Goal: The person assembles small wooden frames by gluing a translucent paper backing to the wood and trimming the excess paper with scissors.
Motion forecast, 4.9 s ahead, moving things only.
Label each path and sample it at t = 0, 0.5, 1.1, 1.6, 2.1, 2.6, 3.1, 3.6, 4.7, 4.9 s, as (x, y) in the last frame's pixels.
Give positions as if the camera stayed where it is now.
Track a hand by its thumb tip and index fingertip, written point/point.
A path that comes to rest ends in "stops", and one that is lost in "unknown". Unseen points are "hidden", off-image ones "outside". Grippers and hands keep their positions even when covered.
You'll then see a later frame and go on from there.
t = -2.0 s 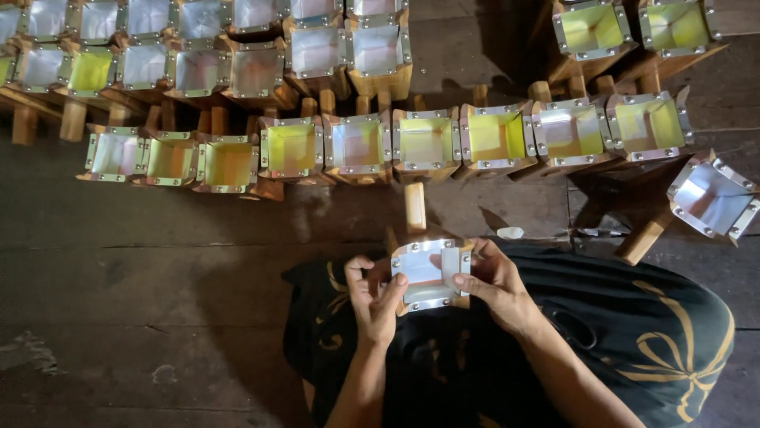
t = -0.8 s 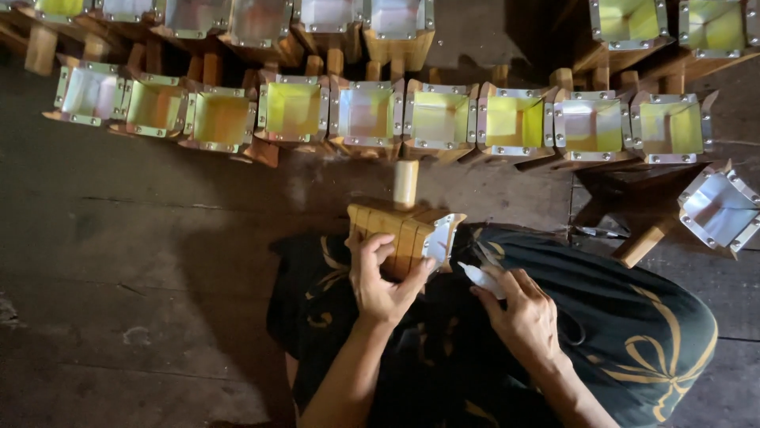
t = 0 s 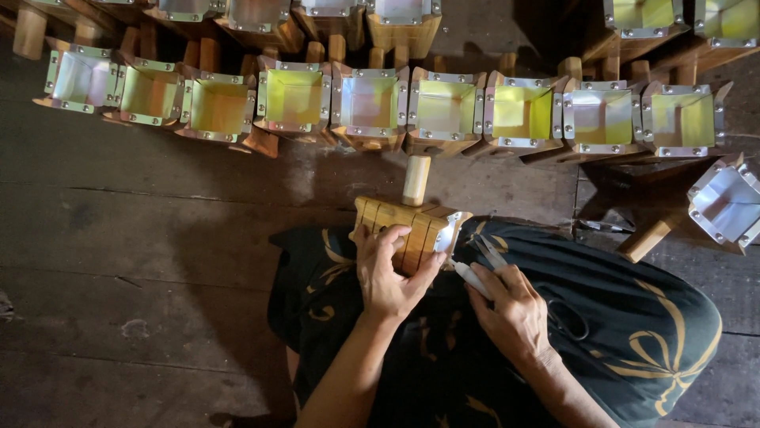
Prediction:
wooden lantern frame with handle and white translucent backing: (411, 234) (412, 234) (410, 233) (426, 237) (421, 237) (420, 236) (420, 234) (453, 246) (448, 240) (447, 241)
small white glue bottle with orange label: (473, 278) (471, 276) (492, 267) (515, 257) (493, 247) (486, 246) (498, 249) (538, 256) (504, 253) (504, 255)
left hand: (441, 255)/(407, 233) (443, 257)/(411, 234) (443, 253)/(416, 229) (448, 243)/(439, 220) (454, 247)/(439, 220) (457, 247)/(441, 221) (451, 252)/(439, 221) (463, 223)/(453, 206) (478, 211)/(454, 201) (481, 211)/(456, 202)
right hand: (472, 281)/(476, 266) (473, 281)/(475, 265) (487, 278)/(493, 255) (515, 269)/(520, 248) (497, 258)/(496, 243) (492, 254)/(491, 242) (501, 255)/(505, 245) (536, 269)/(541, 252) (511, 257)/(507, 252) (510, 258)/(510, 256)

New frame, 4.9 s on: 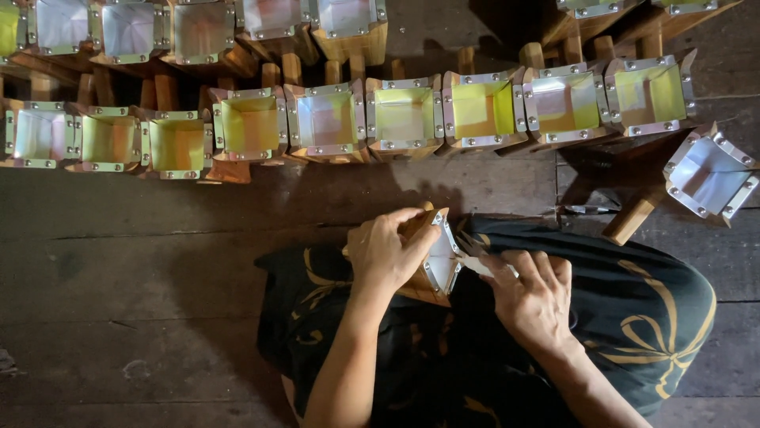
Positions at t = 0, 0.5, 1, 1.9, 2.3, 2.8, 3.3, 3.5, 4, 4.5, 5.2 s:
wooden lantern frame with handle and white translucent backing: (418, 257) (424, 256) (433, 274) (438, 275) (431, 269) (429, 264) (434, 264) (432, 267) (432, 266) (421, 261) (420, 260)
small white glue bottle with orange label: (477, 265) (511, 248) (495, 243) (492, 246) (499, 244) (481, 243) (482, 243) (484, 242) (501, 237) (456, 217) (475, 220)
left hand: (445, 225)/(426, 214) (440, 236)/(419, 224) (454, 236)/(429, 260) (473, 234)/(444, 261) (451, 225)/(418, 257) (449, 219)/(411, 249) (448, 216)/(410, 248) (445, 218)/(415, 254) (427, 199)/(435, 247) (418, 176)/(417, 210) (416, 175)/(407, 194)
right hand: (486, 264)/(487, 262) (507, 254)/(523, 255) (500, 252)/(501, 240) (511, 247)/(496, 245) (509, 253)/(513, 248) (485, 247)/(482, 239) (487, 246)/(483, 238) (494, 248)/(486, 240) (503, 245)/(507, 234) (471, 217)/(464, 215) (451, 211)/(453, 222)

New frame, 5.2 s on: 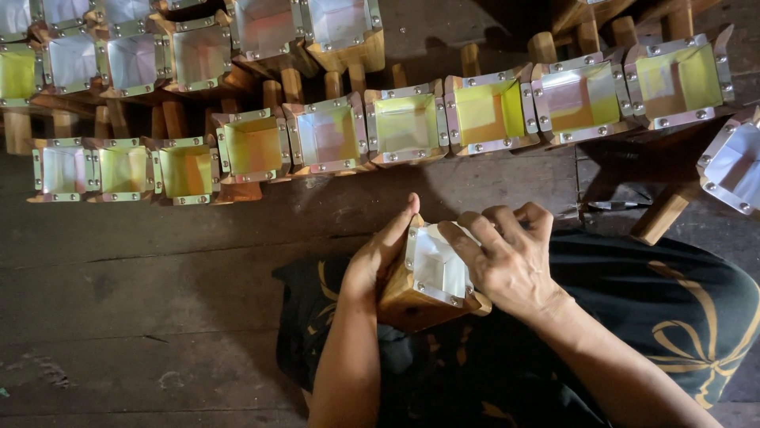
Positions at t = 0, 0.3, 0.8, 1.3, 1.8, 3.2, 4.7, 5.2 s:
wooden lantern frame with handle and white translucent backing: (430, 273) (430, 274) (413, 288) (443, 274) (434, 260) (432, 266) outside outside
small white glue bottle with orange label: (478, 234) (487, 235) (502, 236) (485, 328) (454, 333) (526, 215) (538, 199) (538, 199)
left hand: (419, 188)/(415, 204) (416, 190)/(416, 205) (394, 242)/(411, 237) (423, 337)/(392, 296) (428, 336)/(393, 296) (412, 300)/(377, 281) (377, 246)/(378, 235) (383, 250)/(374, 234)
right hand: (456, 229)/(459, 240) (462, 230)/(461, 241) (497, 260)/(507, 234) (496, 361)/(503, 342) (464, 357)/(466, 337) (538, 238)/(543, 216) outside outside

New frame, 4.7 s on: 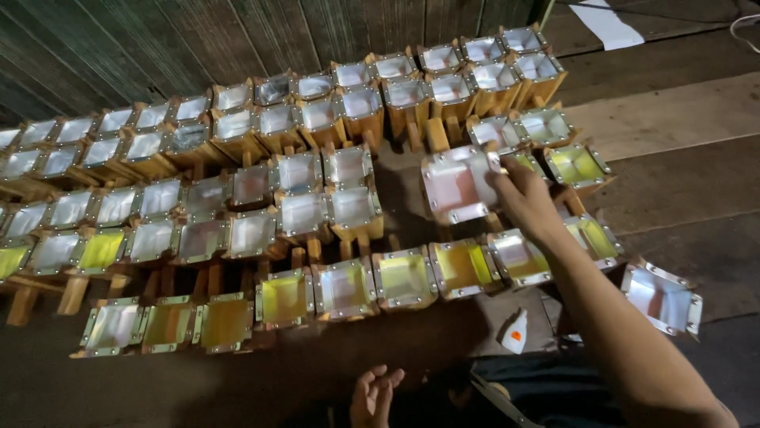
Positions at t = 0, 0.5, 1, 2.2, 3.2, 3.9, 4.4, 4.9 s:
wooden lantern frame with handle and white translucent backing: (458, 184) (442, 150) (443, 152) (443, 152) hidden hidden hidden hidden
wooden lantern frame with handle and white translucent backing: (657, 302) (657, 302) (654, 294) (457, 403) (449, 407) (431, 415) (415, 420) (425, 416)
steel scissors with black handles: (505, 404) (505, 404) (505, 404) hidden (532, 425) (553, 427) outside outside
right hand: (492, 178)/(487, 180) (462, 155)/(464, 145) (666, 259)/(680, 241) (494, 385)/(487, 366) outside/(538, 413) outside/(570, 424) outside outside

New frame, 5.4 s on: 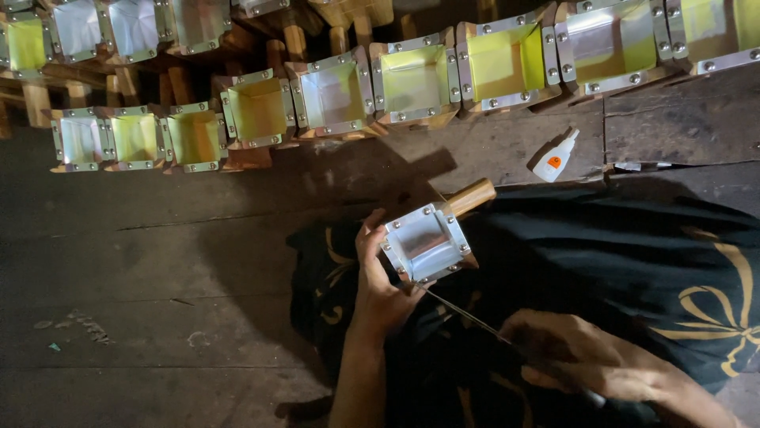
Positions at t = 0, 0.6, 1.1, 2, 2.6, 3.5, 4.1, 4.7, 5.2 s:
wooden lantern frame with handle and white translucent backing: (424, 243) (422, 237) (423, 238) (413, 232) (417, 230) (426, 233) (431, 238) (428, 233) (430, 226)
steel scissors with black handles: (503, 339) (489, 318) (482, 304) (455, 317) (441, 305) (447, 309) (446, 291) stops
left hand: (434, 276)/(382, 226) (413, 268)/(391, 228) (414, 271)/(392, 228) (419, 265)/(369, 222) (439, 269)/(368, 222) (442, 282)/(375, 227) (447, 297)/(381, 228) (438, 287)/(399, 239) (438, 285)/(408, 230)
right hand: (521, 373)/(498, 354) (542, 372)/(511, 318) (529, 349)/(504, 305) (477, 364)/(465, 318) (455, 352)/(451, 309) (455, 344)/(444, 310) (473, 332)/(450, 304) (474, 327)/(447, 323) (482, 322)/(449, 314)

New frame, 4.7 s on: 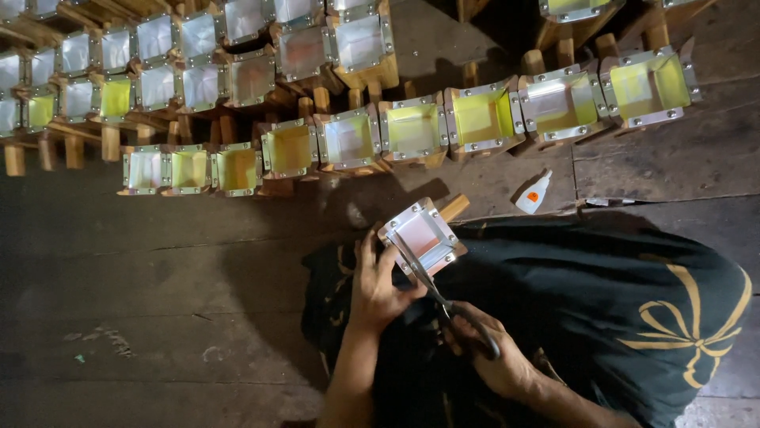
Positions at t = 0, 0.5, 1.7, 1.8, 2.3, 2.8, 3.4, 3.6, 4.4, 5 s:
wooden lantern frame with handle and white translucent backing: (419, 238) (422, 234) (438, 241) (439, 241) (436, 238) (432, 237) (435, 233) (434, 232) (438, 254) (467, 278)
steel scissors with black handles: (435, 294) (437, 289) (541, 293) (535, 298) (535, 295) (529, 285) (523, 290) (523, 287) (557, 314) (522, 268)
left hand: (427, 282)/(396, 244) (427, 280)/(405, 238) (451, 281)/(436, 256) (453, 287)/(436, 257) (439, 266)/(440, 245) (435, 263)/(444, 237) (448, 273)/(441, 228) (445, 270)/(441, 232) (439, 301)/(398, 248) (483, 317)/(441, 289)
right hand: (457, 318)/(437, 319) (463, 313)/(438, 310) (579, 341)/(568, 294) (575, 344)/(563, 296) (571, 344)/(559, 290) (568, 331)/(554, 279) (545, 336)/(544, 281) (547, 332)/(549, 280) (587, 355)/(583, 354) (501, 305)/(504, 269)

